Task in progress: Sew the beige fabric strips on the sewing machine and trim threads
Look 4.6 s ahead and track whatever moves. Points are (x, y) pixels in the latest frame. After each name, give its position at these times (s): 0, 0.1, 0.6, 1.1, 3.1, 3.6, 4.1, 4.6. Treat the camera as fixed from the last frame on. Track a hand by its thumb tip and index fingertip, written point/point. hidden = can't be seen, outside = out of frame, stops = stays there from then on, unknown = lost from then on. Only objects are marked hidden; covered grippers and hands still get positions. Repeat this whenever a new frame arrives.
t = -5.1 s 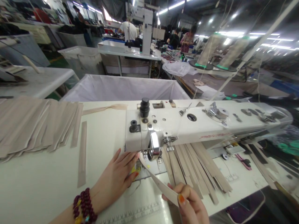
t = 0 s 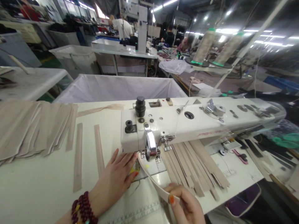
beige fabric strip: (150, 179) (149, 176) (142, 165) (140, 158) (145, 190) (150, 190) (151, 181) (142, 165)
left hand: (135, 170)/(138, 157) (135, 169)/(138, 157) (135, 168)/(139, 158) (135, 168)/(138, 162) (132, 178)/(139, 163) (134, 176)/(140, 162) (134, 170)/(139, 159) (133, 165)/(138, 159)
right hand: (172, 196)/(169, 206) (169, 190)/(166, 200) (155, 176)/(152, 178) (147, 164)/(146, 169) unknown

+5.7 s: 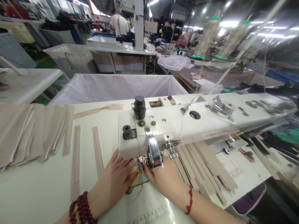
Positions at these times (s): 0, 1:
beige fabric strip: (141, 161) (127, 154)
left hand: (135, 170)/(137, 170) (125, 167)/(137, 155)
right hand: (146, 162)/(147, 165) (188, 174)/(191, 164)

